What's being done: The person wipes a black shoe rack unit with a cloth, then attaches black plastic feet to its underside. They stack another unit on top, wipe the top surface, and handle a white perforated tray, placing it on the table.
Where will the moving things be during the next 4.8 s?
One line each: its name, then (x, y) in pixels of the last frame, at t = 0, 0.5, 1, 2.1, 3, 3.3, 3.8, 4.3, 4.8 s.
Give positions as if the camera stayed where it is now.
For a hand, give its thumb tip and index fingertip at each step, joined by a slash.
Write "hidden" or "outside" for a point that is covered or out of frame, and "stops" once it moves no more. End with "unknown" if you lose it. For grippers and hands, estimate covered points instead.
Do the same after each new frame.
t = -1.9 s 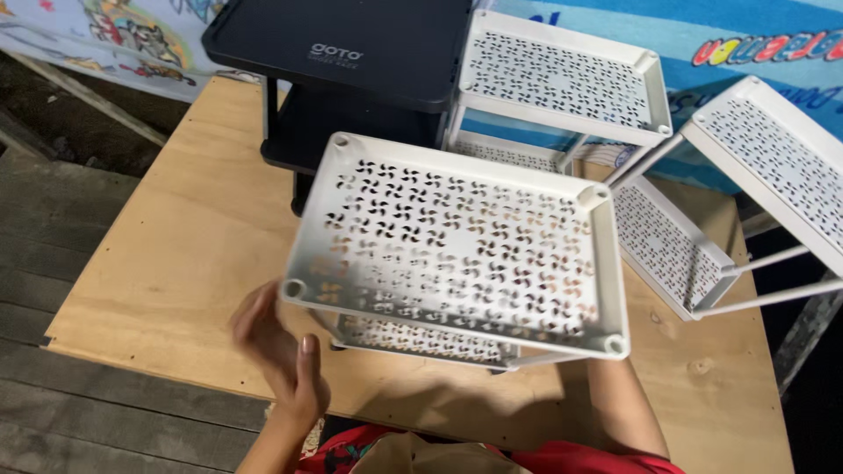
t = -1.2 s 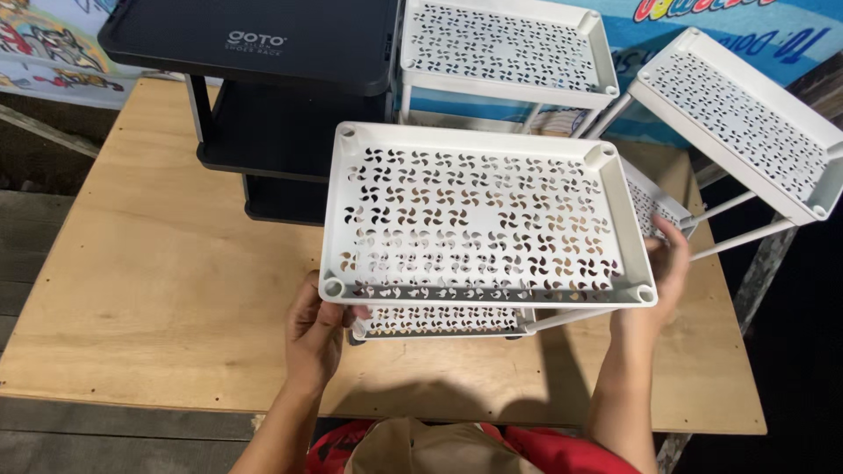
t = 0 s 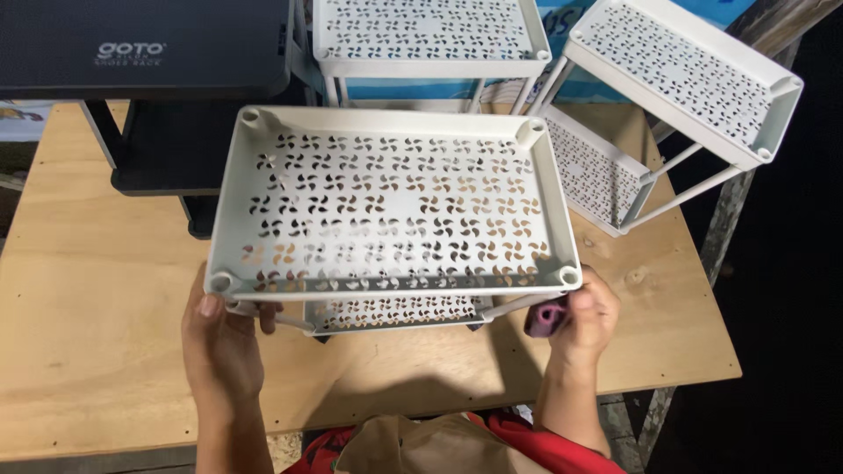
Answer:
white perforated tray: (400, 204) (413, 218) (407, 241) (436, 207) (579, 297) (660, 333) (718, 340) (604, 311) (583, 297)
white perforated rack base with poles: (398, 305) (395, 282) stops
purple cloth: (547, 317) hidden hidden hidden hidden hidden hidden (714, 385) (681, 362)
left hand: (209, 295)/(246, 255) (176, 229)/(211, 198) (223, 210)/(233, 180) (234, 219)/(235, 159) (428, 392)/(386, 245) (508, 409)/(469, 276) (596, 364)/(576, 289) (539, 323)/(523, 282) (532, 326)/(503, 279)
right hand: (578, 291)/(562, 275) (551, 199)/(565, 167) (533, 156)/(521, 137) (650, 157)/(614, 136) outside outside outside (711, 327)/(711, 316) (675, 312)/(676, 303)

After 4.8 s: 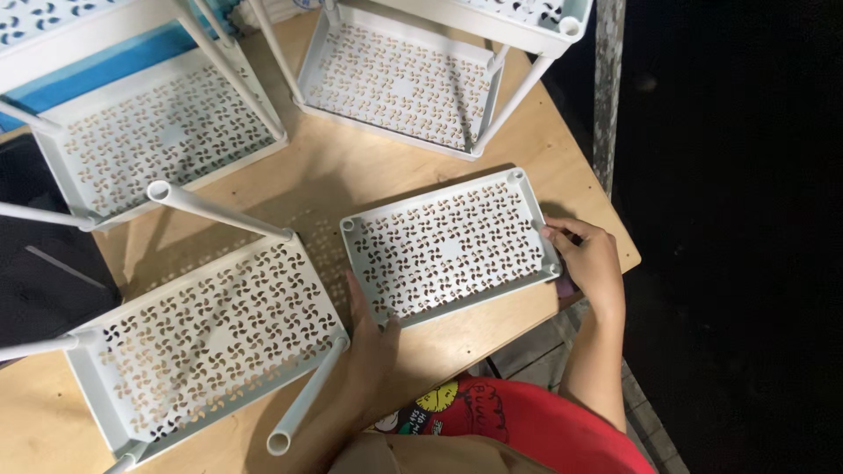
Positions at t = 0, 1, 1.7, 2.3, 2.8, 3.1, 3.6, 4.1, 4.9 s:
white perforated tray: (450, 248) (441, 241) (431, 244) stops
white plastic pole: (310, 392) (310, 392) (335, 345) (337, 226) (353, 201) (349, 205) (353, 203) (355, 198) (391, 204)
purple cloth: (565, 286) (537, 281) (378, 369) (349, 358) (382, 314) (408, 248) (400, 219) (393, 217) (405, 251)
left hand: (397, 315)/(345, 273) (428, 368)/(407, 304) (292, 392)/(293, 362) (327, 348)/(322, 315) (324, 342)/(314, 308) (309, 297)/(306, 274) (316, 287)/(300, 253) (314, 290)/(299, 255) (360, 323)/(309, 271)
right hand: (547, 231)/(548, 217) (535, 238)/(541, 214) (340, 352)/(329, 320) (327, 321)/(340, 321) (347, 281)/(358, 284) (379, 216)/(375, 207) (367, 200)/(365, 199) (388, 215)/(374, 185) (369, 229)/(367, 204)

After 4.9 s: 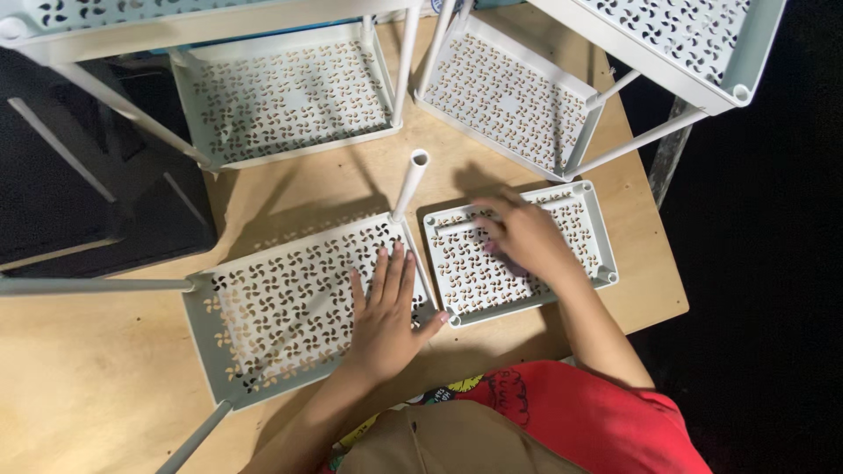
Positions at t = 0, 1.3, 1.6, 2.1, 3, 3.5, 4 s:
white plastic pole: (408, 188) (421, 198) (417, 168) (473, 269) (523, 222) stops
purple cloth: (503, 255) (426, 254) (426, 254) (530, 291) (562, 267) (553, 274) (464, 330)
left hand: (447, 315)/(406, 255) (450, 318)/(415, 257) (452, 317)/(416, 255) (425, 290)/(397, 237) (490, 296)/(484, 252) (490, 291)/(481, 251) (408, 376)/(412, 331)
right hand: (474, 227)/(473, 203) (402, 225)/(399, 213) (400, 215)/(401, 205) (514, 252)/(509, 236) (557, 234)/(549, 218) (546, 242)/(541, 225) (429, 304)/(421, 279)

